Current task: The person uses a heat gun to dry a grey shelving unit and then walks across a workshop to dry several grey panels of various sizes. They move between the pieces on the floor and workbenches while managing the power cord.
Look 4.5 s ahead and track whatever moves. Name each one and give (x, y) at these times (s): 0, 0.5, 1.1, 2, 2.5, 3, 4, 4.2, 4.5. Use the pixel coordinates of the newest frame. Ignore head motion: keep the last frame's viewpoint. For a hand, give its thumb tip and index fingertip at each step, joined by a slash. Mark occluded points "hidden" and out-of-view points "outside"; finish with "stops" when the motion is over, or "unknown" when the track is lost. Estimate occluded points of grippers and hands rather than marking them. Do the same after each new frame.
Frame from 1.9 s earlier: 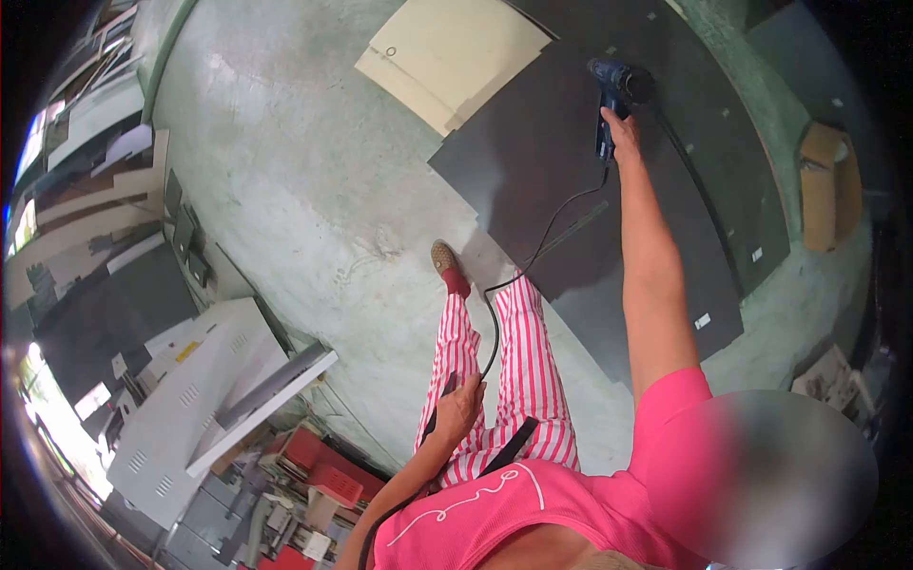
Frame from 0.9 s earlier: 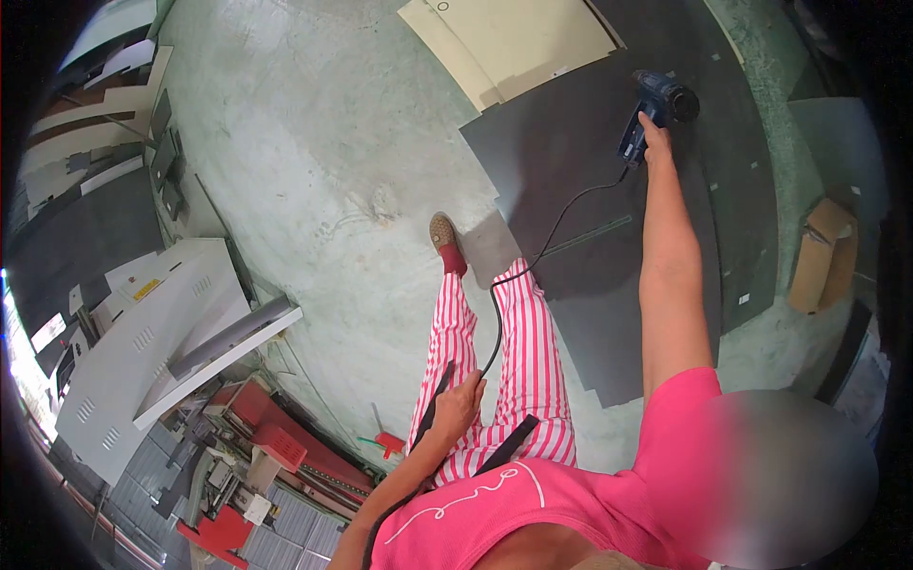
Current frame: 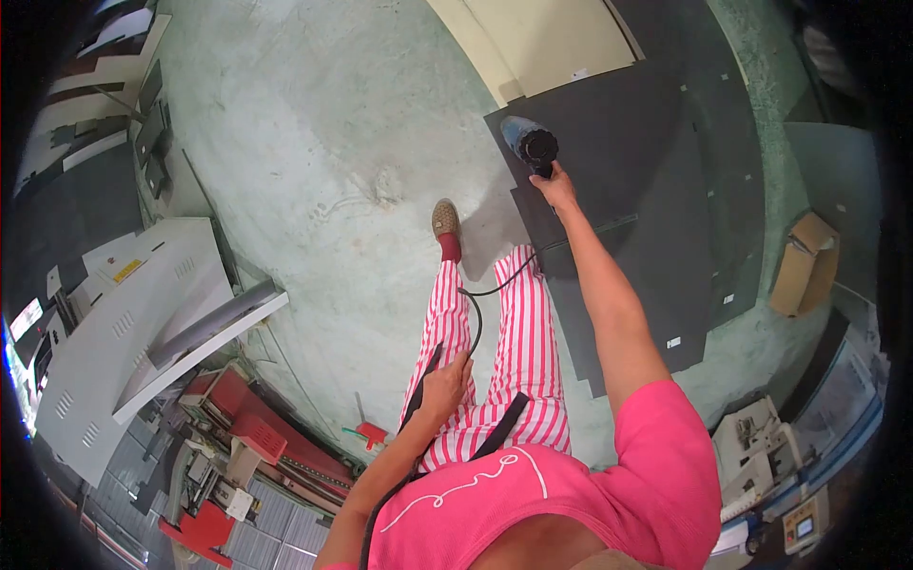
blue heat gun: (534, 145) (531, 149) (546, 246) (553, 286) (561, 280) (608, 299) (545, 276) (532, 228) (503, 141)
black power cord: (476, 309) (457, 311) (449, 301) (490, 299) (494, 289) (476, 303) (281, 296) (268, 285) (230, 218)
left hand: (471, 363)/(465, 358) (453, 366)/(447, 361) (444, 358)/(441, 350) (454, 349)/(451, 341) (457, 347)/(449, 338) (436, 329)/(429, 317) (287, 337)/(285, 327) (280, 329)/(277, 319) (236, 270)/(237, 263)
right hand: (531, 178)/(548, 161) (518, 175)/(536, 163) (523, 258)/(535, 257) (539, 283)/(543, 283) (545, 278)/(541, 277) (595, 300)/(591, 297) (553, 276)/(562, 253) (534, 269)/(553, 247) (528, 234)/(555, 208)

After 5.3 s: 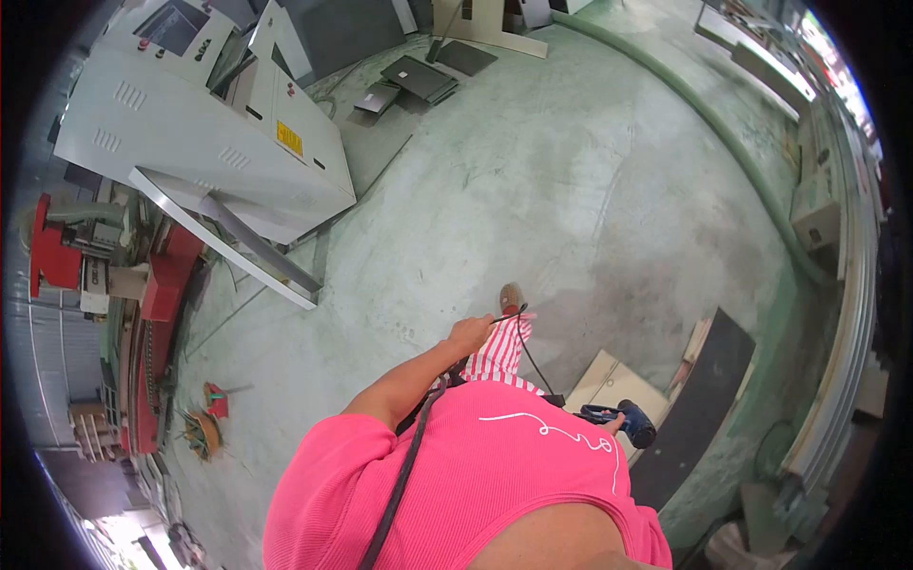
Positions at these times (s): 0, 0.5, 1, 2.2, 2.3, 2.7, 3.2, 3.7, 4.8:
blue heat gun: (625, 420) (649, 267) (657, 162) (579, 26) (572, 22) (543, 5) outside outside (431, 23)
black power cord: (518, 312) (513, 151) (528, 82) (485, 13) (480, 13) (468, 2) (446, 5) (425, 9) (422, 9)
left hand: (496, 325)/(488, 324) (490, 178)/(484, 181) (520, 95)/(514, 101) (488, 20)/(485, 24) (484, 18)/(481, 22) (476, 4)/(473, 8) unknown
right hand: (620, 414)/(612, 413) (647, 260)/(636, 264) (652, 155)/(644, 161) (574, 25)/(574, 31) (567, 21)/(566, 27) (538, 6)/(538, 10) outside/(497, 3) outside (439, 16)/(438, 20)

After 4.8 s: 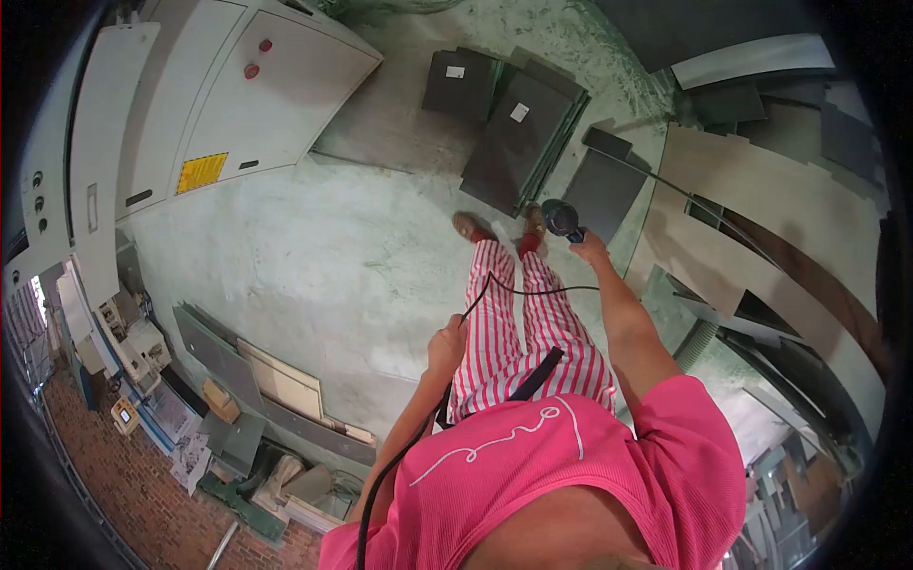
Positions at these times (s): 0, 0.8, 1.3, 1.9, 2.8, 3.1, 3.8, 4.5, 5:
blue heat gun: (562, 221) (521, 197) (523, 191) (571, 114) (487, 81) (480, 88) (478, 118) (524, 200) (550, 266)
black power cord: (486, 284) (478, 244) (473, 241) (468, 208) (435, 219) (438, 233) (440, 247) (444, 302) (439, 365)
left hand: (465, 322)/(460, 321) (455, 287)/(452, 287) (454, 282)/(451, 282) (457, 261)/(454, 259) (441, 267)/(439, 268) (442, 280)/(440, 279) (443, 289)/(441, 288) (450, 342)/(448, 341) (444, 401)/(441, 396)
right hand: (571, 248)/(579, 231) (539, 209)/(539, 195) (532, 207)/(537, 193) (560, 132)/(570, 127) (483, 97)/(492, 94) (474, 104)/(482, 100) (476, 137)/(482, 131) (525, 222)/(529, 216) (543, 278)/(547, 269)

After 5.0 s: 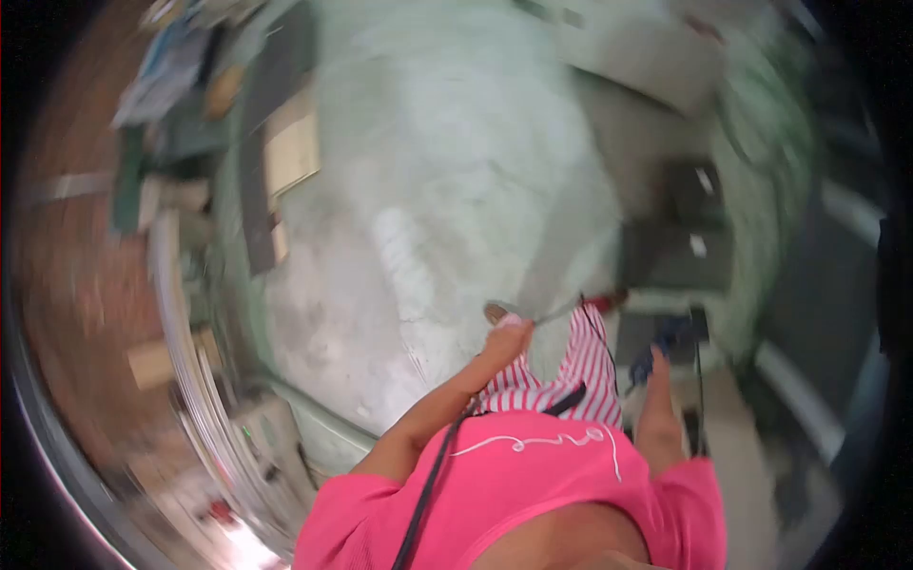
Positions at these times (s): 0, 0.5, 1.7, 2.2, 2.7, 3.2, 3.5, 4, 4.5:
blue heat gun: (662, 343) (576, 267) (358, 113) (337, 56) (310, 34) (289, 14) (277, 7) (256, 12) (258, 19)
black power cord: (571, 305) (387, 331) (274, 170) (253, 94) (244, 74) (246, 50) (248, 37) (236, 31) (236, 34)
left hand: (530, 332)/(528, 325) (380, 367)/(379, 364) (266, 192)/(272, 199) (241, 121)/(244, 127) (234, 95)/(236, 101) (236, 62)/(238, 66) (239, 47)/(242, 51) (229, 38)/(231, 41) (230, 37)/(232, 41)
right hand: (652, 344)/(653, 342) (567, 276)/(566, 282) (358, 129)/(366, 127) (332, 69)/(341, 66) (306, 45)/(314, 44) (286, 19)/(296, 15) (275, 11)/(282, 9) (256, 12)/(262, 10) (259, 17)/(264, 16)

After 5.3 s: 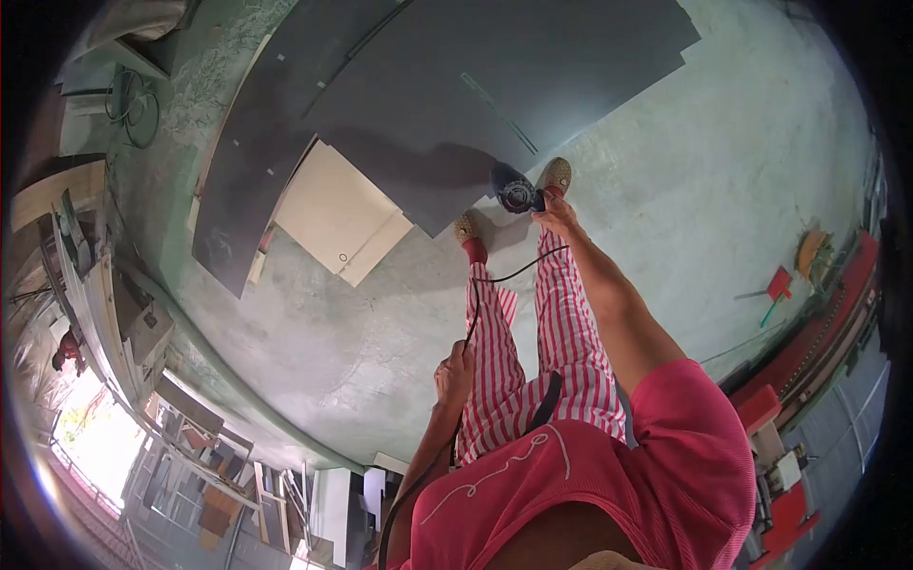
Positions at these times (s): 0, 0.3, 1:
blue heat gun: (518, 192) (526, 184) (540, 188)
black power cord: (475, 292) (479, 290) (495, 290)
right hand: (536, 213)/(538, 193) (540, 207)/(545, 186) (555, 211)/(560, 193)

